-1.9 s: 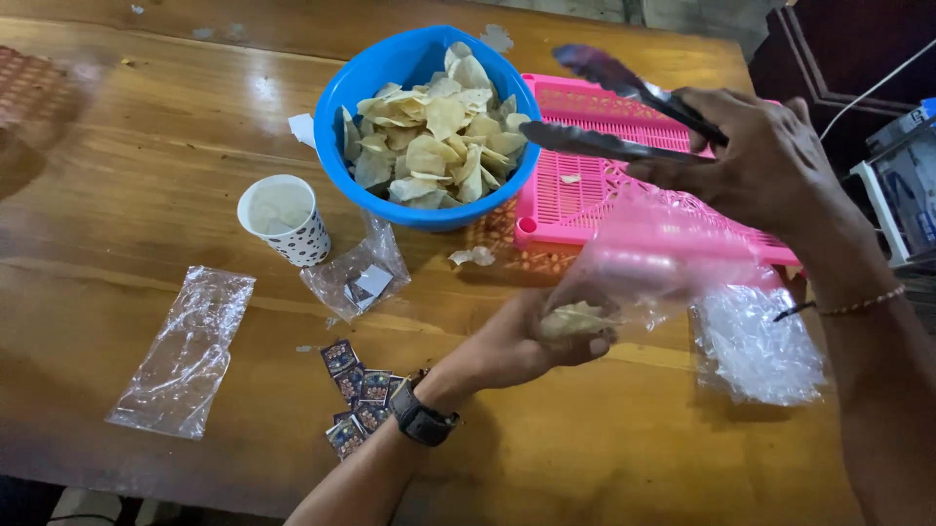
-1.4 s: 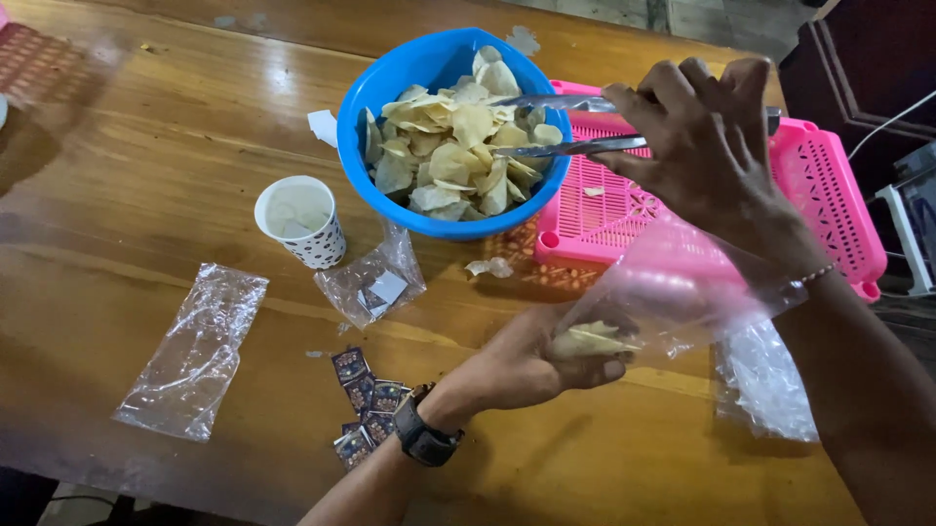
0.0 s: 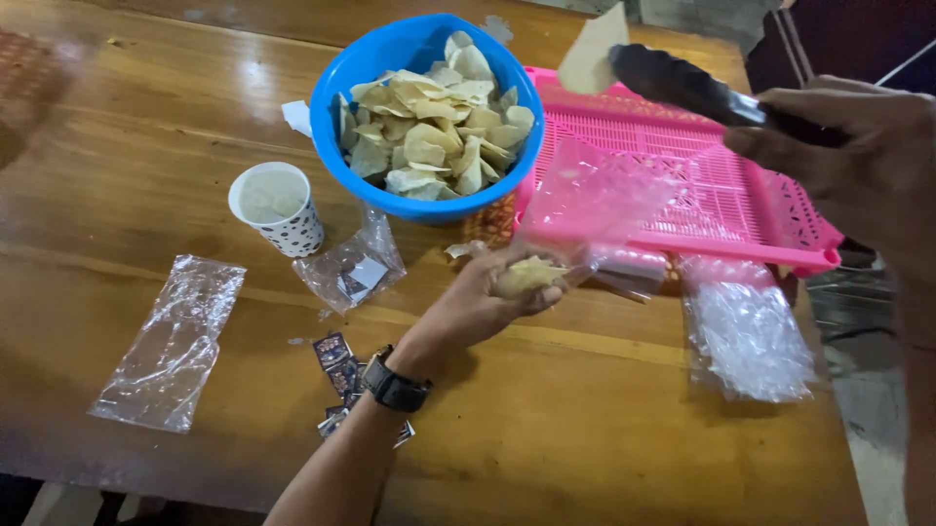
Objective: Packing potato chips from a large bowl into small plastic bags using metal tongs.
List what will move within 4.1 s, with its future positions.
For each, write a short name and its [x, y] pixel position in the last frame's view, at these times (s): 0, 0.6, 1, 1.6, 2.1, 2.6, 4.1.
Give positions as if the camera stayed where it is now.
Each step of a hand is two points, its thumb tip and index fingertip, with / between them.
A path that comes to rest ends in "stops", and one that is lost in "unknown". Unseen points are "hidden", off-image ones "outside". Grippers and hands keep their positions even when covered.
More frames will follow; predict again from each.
metal tongs: [731, 105] [802, 190] [762, 233] [727, 260] [695, 274] [726, 188] [545, 131]
clear plastic bag with chips: [573, 226] [581, 236] [585, 254] [597, 274] [604, 286] [577, 250] [601, 274]
potato chip: [592, 53] [635, 166] [595, 233] [579, 284] hidden hidden hidden
left hand: [560, 295]/[564, 278] [567, 300]/[570, 281] [569, 308]/[576, 287] [573, 317]/[572, 264] [583, 351]/[584, 309] [574, 324]/[574, 310] [577, 336]/[563, 327]
right hand: [723, 134]/[739, 125] [816, 221]/[818, 191] [794, 261]/[785, 211] [762, 294]/[730, 257] [733, 304]/[717, 250] [749, 251]/[744, 161] [528, 162]/[543, 116]

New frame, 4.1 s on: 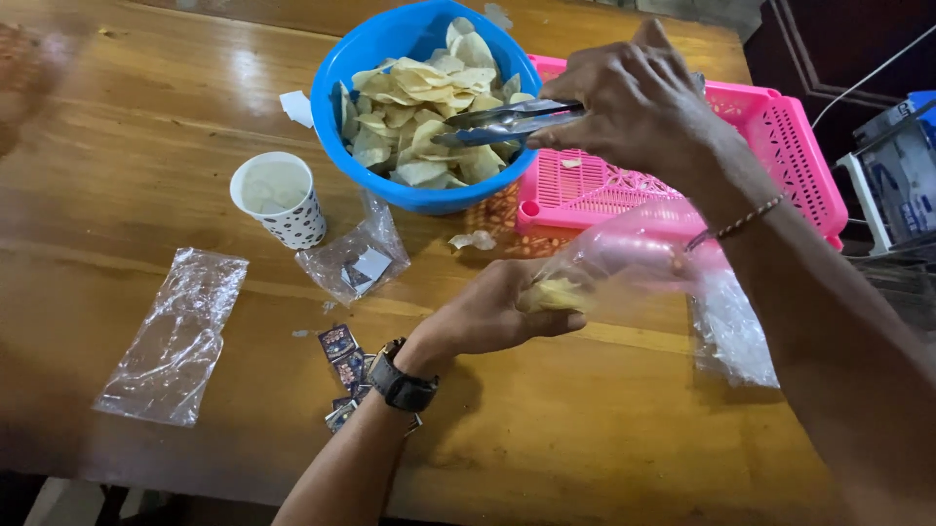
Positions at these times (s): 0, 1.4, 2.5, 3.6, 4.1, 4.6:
metal tongs: [548, 117] [560, 122] [623, 98] [746, 213] [697, 238] [697, 246]
clear plastic bag with chips: [607, 260] [598, 256] [582, 227] [564, 238] [579, 258] [593, 263]
potato chip: hidden hidden [504, 66] [589, 209] [559, 258] hidden
left hand: [583, 323]/[568, 314] [579, 315]/[582, 292] [570, 291]/[566, 277] [568, 286]/[571, 274] [574, 306]/[552, 294] [579, 311]/[579, 280]
right hand: [531, 148]/[545, 101] [556, 149]/[567, 117] [633, 137]/[643, 132] [773, 239]/[768, 203] [752, 273]/[724, 219] [760, 258]/[706, 254]

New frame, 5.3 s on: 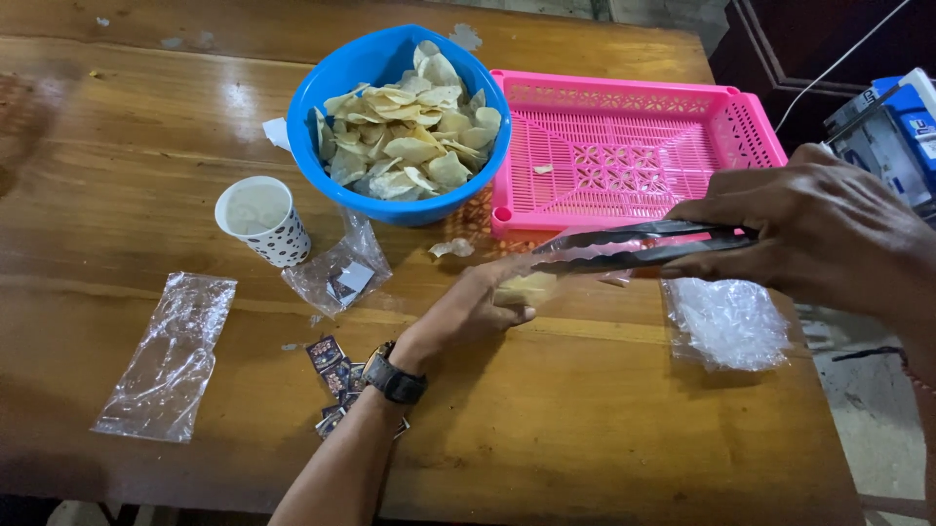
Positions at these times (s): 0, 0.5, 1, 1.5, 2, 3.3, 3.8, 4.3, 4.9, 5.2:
metal tongs: [651, 245] [656, 161] [525, 121] [497, 125] [493, 128] [552, 105] [728, 178] [706, 218] [670, 242] [625, 265]
clear plastic bag with chips: [553, 270] [546, 262] [553, 272] [555, 273] [556, 274] [535, 245] [534, 251] [538, 255] [544, 262] [553, 273]
potato chip: hidden hidden hidden hidden hidden [441, 83] [584, 161] [560, 214] [532, 258] hidden
left hand: [538, 315]/[553, 253] [538, 314]/[541, 269] [529, 318]/[552, 269] [518, 322]/[559, 274] [517, 321]/[558, 273] [528, 297]/[529, 250] [532, 300]/[532, 250] [535, 303]/[540, 255] [532, 316]/[540, 273] [542, 328]/[537, 306]
right hand: [713, 273]/[660, 239] [679, 223]/[681, 129] [525, 154]/[549, 114] [489, 152]/[507, 105] [495, 162]/[507, 113] [558, 139]/[573, 124] [740, 204]/[736, 175] [728, 250]/[717, 199] [709, 276]/[695, 218] [679, 290]/[653, 233]

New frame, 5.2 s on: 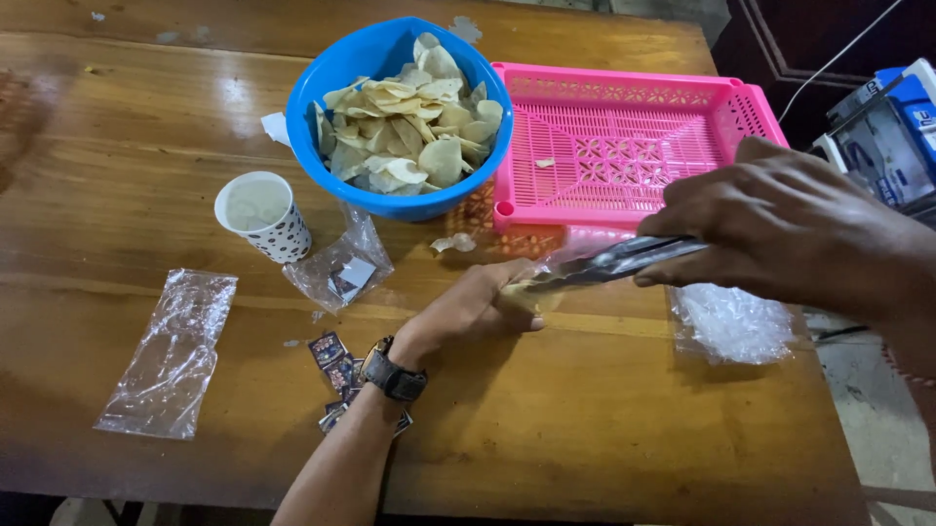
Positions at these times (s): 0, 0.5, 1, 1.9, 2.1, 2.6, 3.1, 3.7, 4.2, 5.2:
metal tongs: [629, 259] [612, 249] [638, 241] [680, 234] [693, 190] [504, 151] [499, 153] [518, 139] [700, 166] [637, 250]
potato chip: hidden hidden hidden hidden hidden hidden hidden [412, 143] [561, 152] hidden
left hand: [545, 323]/[540, 300] [542, 321]/[560, 270] [536, 314]/[557, 255] [539, 308]/[547, 269] [538, 307]/[553, 268] [534, 312]/[554, 264] [531, 312]/[551, 276] [536, 309]/[553, 279] [537, 308]/[548, 252] [542, 306]/[555, 269]
right hand: [684, 283]/[657, 225] [689, 236]/[630, 240] [679, 283]/[667, 210] [710, 275]/[693, 194] [728, 234]/[710, 152] [515, 189]/[521, 130] [497, 185]/[513, 130] [525, 162]/[535, 136] [709, 198]/[717, 160] [671, 280]/[660, 229]

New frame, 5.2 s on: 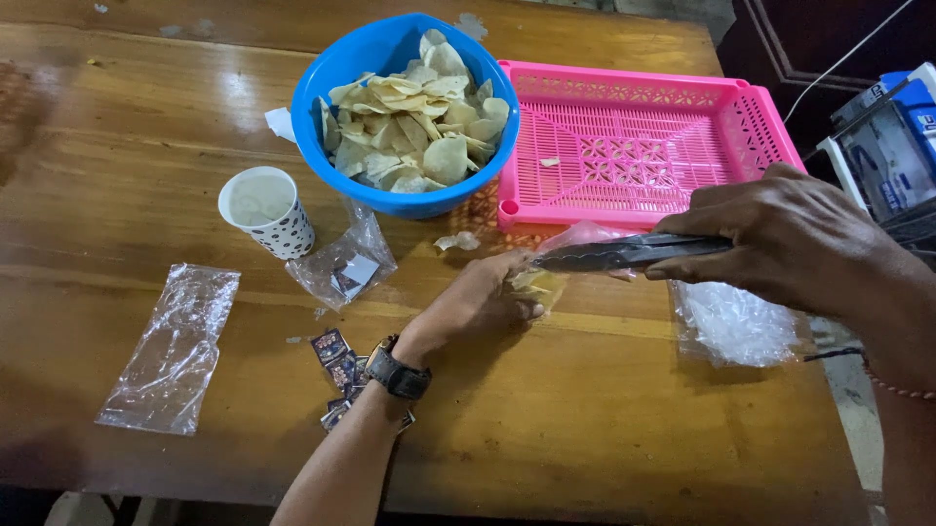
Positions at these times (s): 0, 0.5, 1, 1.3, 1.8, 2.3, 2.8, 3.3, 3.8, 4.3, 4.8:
metal tongs: [641, 250] [618, 254] [636, 252] [647, 250] [700, 220] [695, 208] [669, 217] [620, 179] [573, 144] [462, 113] [447, 124]
clear plastic bag with chips: [560, 263] [557, 265] [556, 264] [562, 263] [546, 260] [532, 245] [536, 251] [551, 274] [553, 267] stops
left hand: [545, 306]/[559, 268] [546, 306]/[564, 266] [550, 303]/[568, 258] [550, 308]/[565, 258] [547, 302]/[557, 265] [546, 296]/[556, 266] [547, 294]/[551, 274] [547, 309]/[542, 303] [548, 300]/[551, 289] [539, 315]/[550, 302] [548, 313]/[560, 280]
right hand: [675, 281]/[664, 229] [651, 287]/[645, 238] [677, 293]/[664, 224] [687, 299]/[672, 227] [700, 285]/[715, 180] [700, 271]/[723, 183] [670, 276]/[683, 206] [638, 231]/[644, 194] [586, 188]/[602, 150] [458, 161]/[513, 111] [461, 155]/[487, 66]

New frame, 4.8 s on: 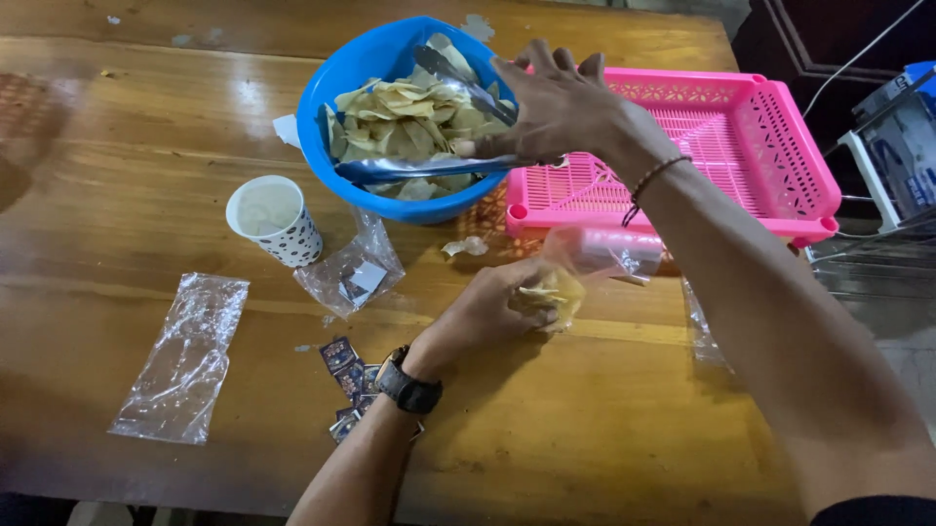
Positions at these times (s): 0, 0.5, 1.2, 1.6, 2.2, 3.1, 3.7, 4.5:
clear plastic bag with chips: [570, 275] [577, 270] [583, 280] [581, 281] [588, 291] [595, 298] [594, 330] [568, 333]
left hand: [559, 322]/[570, 287] [569, 318]/[578, 285] [571, 327]/[580, 285] [578, 329]/[590, 282] [588, 342]/[589, 325] [595, 297]/[598, 308] [584, 341]/[564, 263] [574, 352]/[570, 295]
right hand: [467, 161]/[493, 69] [634, 299]/[617, 242] [652, 262]/[656, 240] [613, 275]/[607, 261] [629, 270]/[611, 292] [625, 274]/[612, 309] [615, 319]/[628, 355] [573, 352]/[568, 315]

